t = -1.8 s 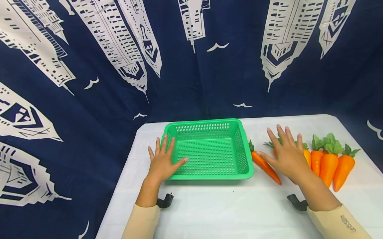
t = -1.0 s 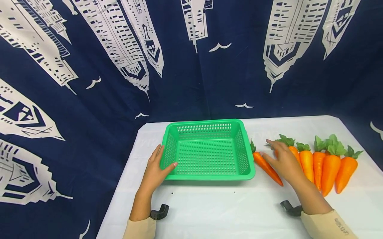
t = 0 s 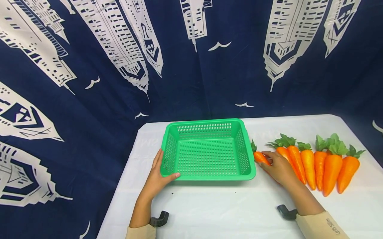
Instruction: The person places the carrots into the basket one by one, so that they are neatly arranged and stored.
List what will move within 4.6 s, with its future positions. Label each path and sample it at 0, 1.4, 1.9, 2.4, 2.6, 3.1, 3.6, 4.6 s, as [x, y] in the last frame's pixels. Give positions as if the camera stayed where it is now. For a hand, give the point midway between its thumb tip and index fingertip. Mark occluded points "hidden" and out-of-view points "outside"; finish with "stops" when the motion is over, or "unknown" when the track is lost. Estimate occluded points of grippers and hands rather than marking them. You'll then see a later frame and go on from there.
slim orange toy carrot: [264, 162] [275, 148] [264, 142] [249, 139] [242, 140] [220, 137] [207, 141] [206, 157]
right hand: [265, 158] [274, 139] [265, 130] [250, 127] [240, 126] [221, 124] [210, 129] [207, 147]

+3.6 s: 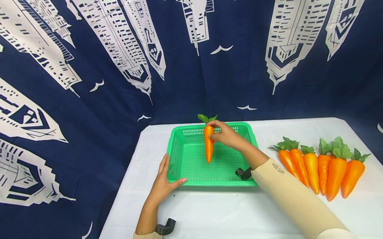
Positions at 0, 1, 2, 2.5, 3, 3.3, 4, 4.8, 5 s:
slim orange toy carrot: [209, 143] [208, 160] stops
right hand: [211, 131] [209, 149] [208, 141] [212, 130] [228, 124] [242, 123] [268, 133] [284, 150] [287, 153]

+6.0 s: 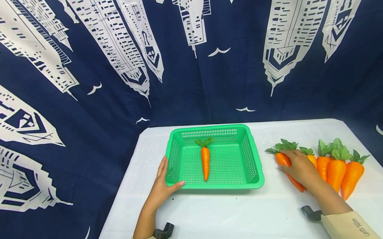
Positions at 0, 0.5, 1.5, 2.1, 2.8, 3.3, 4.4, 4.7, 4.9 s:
orange toy carrot: [289, 171] [288, 170] [279, 149] [260, 141] [237, 137] [223, 136] [217, 158] [218, 163] [218, 164]
right hand: [284, 159] [285, 158] [281, 136] [266, 127] [239, 123] [227, 123] [219, 146] [219, 151] [220, 153]

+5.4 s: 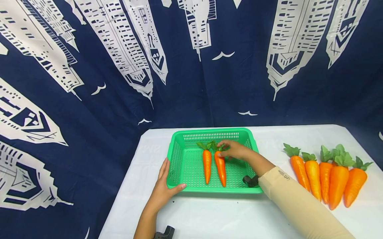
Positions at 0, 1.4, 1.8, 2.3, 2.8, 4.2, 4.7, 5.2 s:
orange toy carrot: [300, 173] [300, 173] [300, 173] [300, 173] [300, 173] [294, 173] [289, 168] [280, 156]
right hand: [221, 151] [249, 127] [265, 134] [282, 144] [295, 151] [292, 163] [291, 158] [280, 144]

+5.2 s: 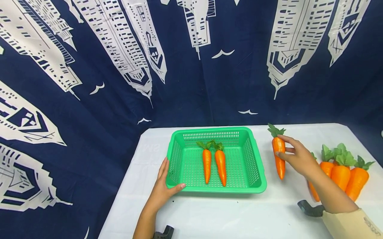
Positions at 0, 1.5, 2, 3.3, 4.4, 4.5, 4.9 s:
orange toy carrot: [279, 157] [223, 141] [215, 149] [216, 167] stops
right hand: [281, 143] [223, 128] [216, 139] [217, 155] [239, 128] [246, 126] [272, 128]

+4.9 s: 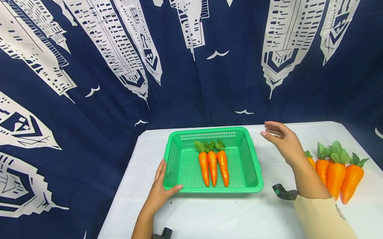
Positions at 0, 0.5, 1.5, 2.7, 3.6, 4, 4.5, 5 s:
yellow-orange toy carrot: [311, 164] [311, 164] [307, 177] [295, 173] [279, 156] [266, 149] [246, 141] [227, 139]
right hand: [268, 127] [295, 136] [308, 158] [302, 159] [286, 140] [276, 131] [257, 125] [233, 125]

